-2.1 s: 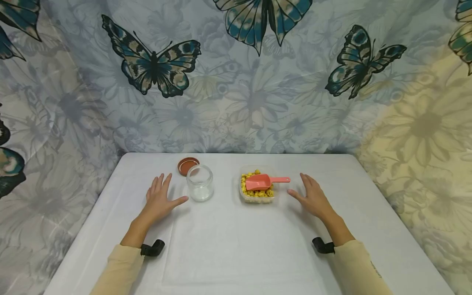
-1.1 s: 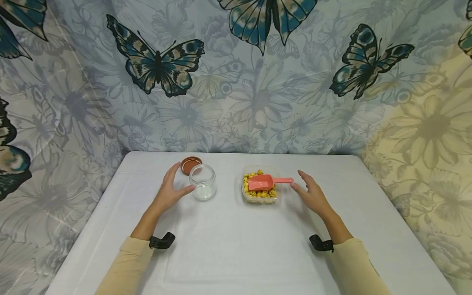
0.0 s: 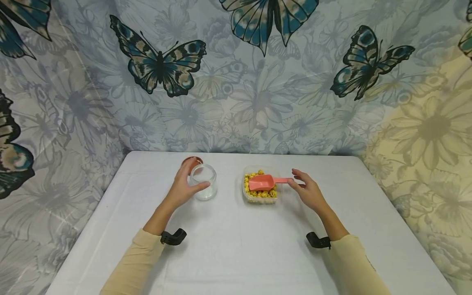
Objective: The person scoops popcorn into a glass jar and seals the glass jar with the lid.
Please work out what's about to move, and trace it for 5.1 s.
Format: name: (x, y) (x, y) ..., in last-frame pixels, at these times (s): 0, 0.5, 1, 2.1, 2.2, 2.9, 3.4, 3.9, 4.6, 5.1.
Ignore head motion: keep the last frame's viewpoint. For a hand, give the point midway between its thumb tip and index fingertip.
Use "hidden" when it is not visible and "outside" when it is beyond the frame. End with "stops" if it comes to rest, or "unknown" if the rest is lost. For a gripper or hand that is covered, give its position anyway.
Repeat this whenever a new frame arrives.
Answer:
pink plastic scoop: (266, 182) (266, 182) (266, 182) (266, 182) (266, 182) (266, 182) (275, 175) (280, 170) (276, 176) (272, 182)
left hand: (208, 170) (221, 172) (238, 175) (255, 183) stops
right hand: (296, 175) (295, 176) (294, 173) (294, 177) (294, 177) (294, 179) (304, 166) (294, 158) (296, 162) (293, 172)

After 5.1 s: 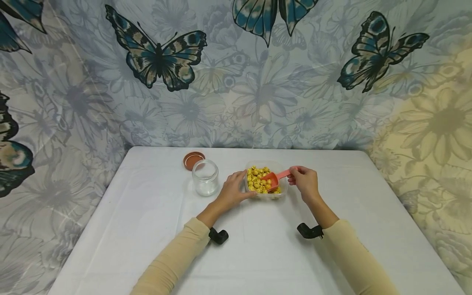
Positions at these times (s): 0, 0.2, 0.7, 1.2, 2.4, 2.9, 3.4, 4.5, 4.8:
pink plastic scoop: (275, 179) (276, 179) (274, 180) (273, 180) (277, 176) (277, 175) (276, 175) (272, 169) (271, 168)

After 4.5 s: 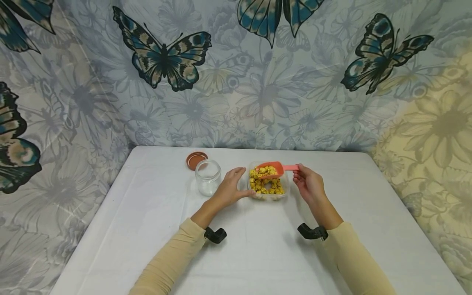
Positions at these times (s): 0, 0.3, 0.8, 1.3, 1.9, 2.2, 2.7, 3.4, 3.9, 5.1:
pink plastic scoop: (275, 170) (274, 169) (273, 163) (270, 159) (257, 157) (250, 159) (241, 160) (234, 162) (232, 163) (226, 157)
left hand: (257, 180) (257, 178) (255, 173) (248, 168) (232, 165) (224, 166) (215, 168) (211, 172) stops
right hand: (305, 164) (304, 162) (303, 158) (300, 155) (288, 152) (281, 154) (272, 155) (265, 157) (263, 156) (246, 142)

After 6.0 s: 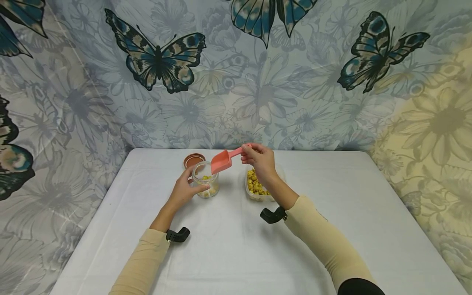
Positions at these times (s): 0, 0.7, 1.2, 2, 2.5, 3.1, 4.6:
pink plastic scoop: (224, 160) (224, 160) (227, 159) (235, 158) (242, 157) (247, 156) (269, 163)
right hand: (249, 145) (251, 146) (256, 147) (265, 146) (272, 146) (279, 144) (300, 149)

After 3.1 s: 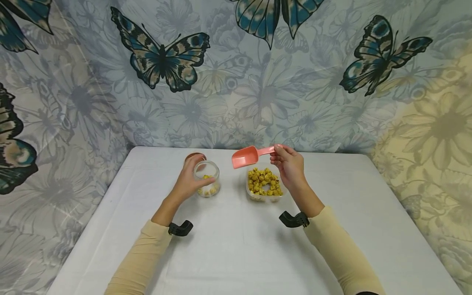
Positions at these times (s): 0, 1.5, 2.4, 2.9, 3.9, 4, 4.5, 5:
pink plastic scoop: (249, 156) (270, 163) (280, 173) (281, 178) (278, 177) (280, 175) (278, 178) (279, 182)
left hand: (217, 168) (253, 170) unknown
right hand: (281, 145) (302, 150) (301, 156) (289, 162) (288, 162) (288, 162) (285, 164) (289, 166)

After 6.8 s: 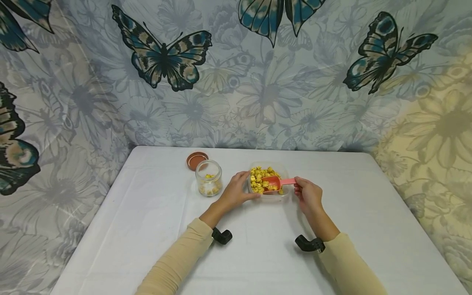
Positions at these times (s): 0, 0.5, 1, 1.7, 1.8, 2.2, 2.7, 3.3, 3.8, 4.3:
pink plastic scoop: (276, 184) (276, 182) (277, 181) (277, 180) (277, 180) (278, 180) (278, 179) (277, 177) (277, 175) (275, 173)
right hand: (302, 177) (302, 177) (307, 177) (308, 175) (308, 174) (308, 174) (308, 173) (307, 171) (307, 168) (305, 165)

